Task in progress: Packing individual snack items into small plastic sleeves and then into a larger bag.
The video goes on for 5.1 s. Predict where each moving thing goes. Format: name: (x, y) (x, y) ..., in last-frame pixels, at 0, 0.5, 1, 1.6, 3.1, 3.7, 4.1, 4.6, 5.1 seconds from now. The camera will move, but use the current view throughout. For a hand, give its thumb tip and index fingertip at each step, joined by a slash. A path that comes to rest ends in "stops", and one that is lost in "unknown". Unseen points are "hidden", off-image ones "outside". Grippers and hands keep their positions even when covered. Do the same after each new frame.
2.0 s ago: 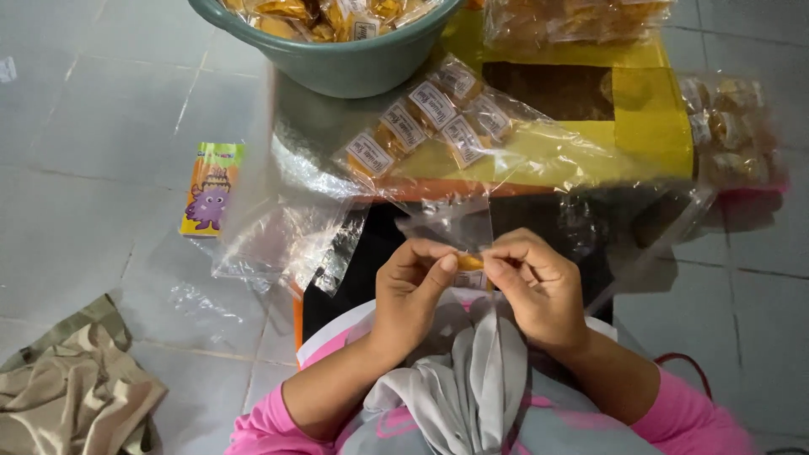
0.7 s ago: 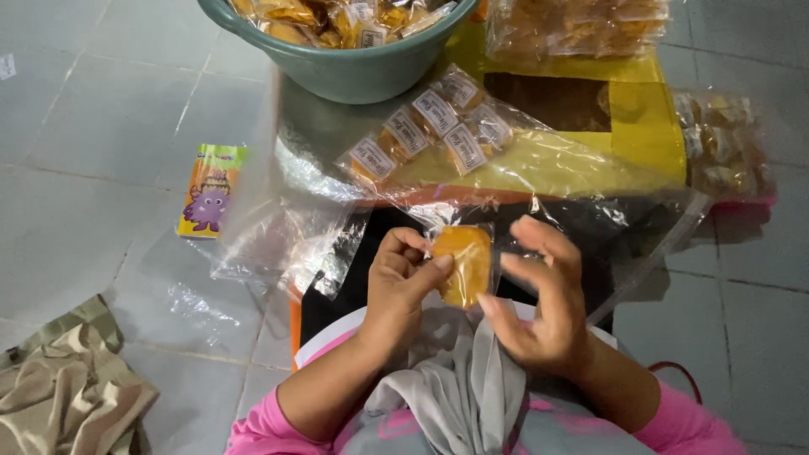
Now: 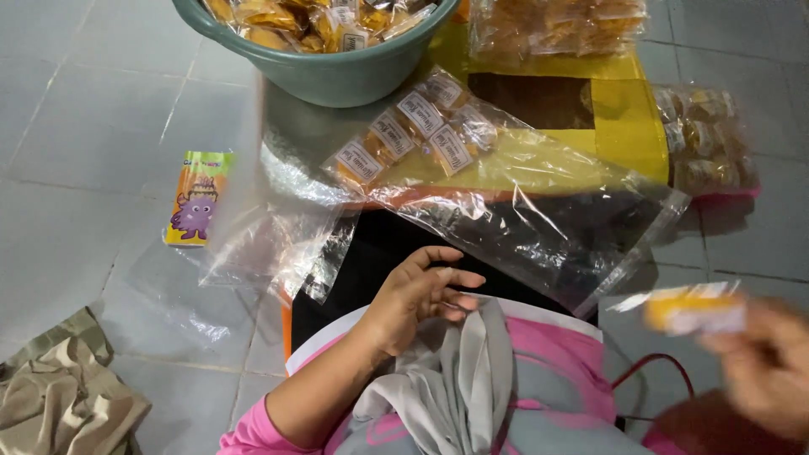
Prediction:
orange snack packet with white label: (693, 310) (546, 233) (441, 169) (440, 164) hidden (427, 173) stops
orange snack packet with white label: hidden hidden hidden hidden (389, 171) (459, 231) (446, 251) (437, 288) (460, 319)
left hand: (445, 271)/(456, 255) (454, 286)/(457, 231) (457, 281)/(454, 234) (435, 238)/(440, 202) (341, 150)/(333, 149) (426, 260)/(412, 194) (414, 258)/(400, 206) (426, 250)/(423, 253) (487, 302)/(472, 286)
right hand: (696, 340)/(700, 305) (572, 241)/(563, 219) (445, 170)/(448, 163) (474, 207)/(464, 163) (506, 287)/(510, 189) (475, 265)/(488, 193) (460, 282)/(470, 205) (466, 308)/(467, 209) (478, 277)/(496, 288)

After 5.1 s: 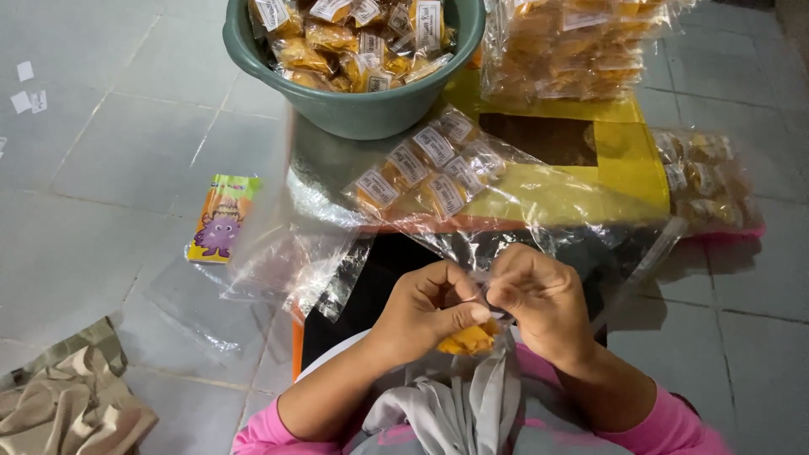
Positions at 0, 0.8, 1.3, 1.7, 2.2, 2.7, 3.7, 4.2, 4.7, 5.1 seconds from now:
orange snack packet with white label: (469, 331) (455, 287) (459, 280) (463, 297) (467, 298) (465, 311) (464, 297) (467, 294) (458, 286) (462, 292)
left hand: (494, 315)/(480, 301) (438, 251)/(444, 246) (479, 308)/(479, 251) (466, 288)/(458, 263) (463, 273)/(458, 281) (462, 281)/(458, 281) (462, 276)/(460, 276) (462, 283)/(469, 286) (451, 278)/(459, 274) (452, 283)/(446, 276)
right hand: (486, 292)/(502, 302) (486, 267)/(476, 272) (490, 290)/(479, 269) (484, 285)/(476, 259) (480, 282)/(486, 281) (509, 259)/(500, 258) (473, 284)/(477, 292) (478, 280)/(475, 285) (472, 282)/(464, 281) (480, 275)/(472, 280)

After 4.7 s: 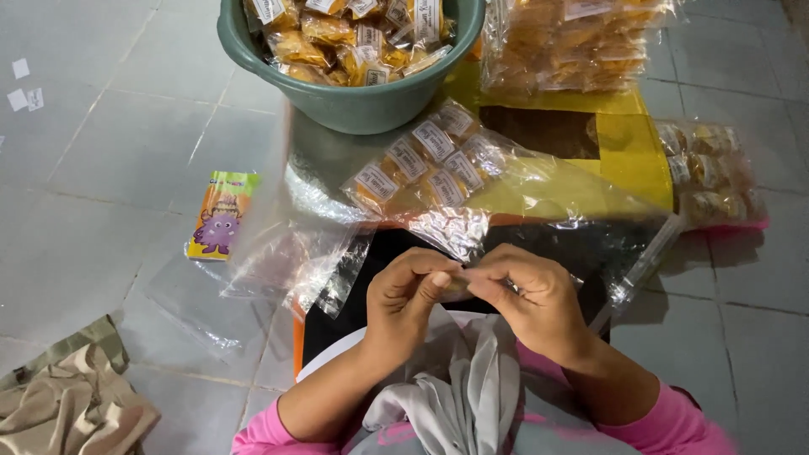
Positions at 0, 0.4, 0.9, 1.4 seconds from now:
left hand: (450, 275)/(459, 271) (451, 280)/(446, 273) (468, 304)/(448, 244) (453, 269)/(451, 267)
right hand: (472, 279)/(464, 278) (479, 271)/(472, 276) stops

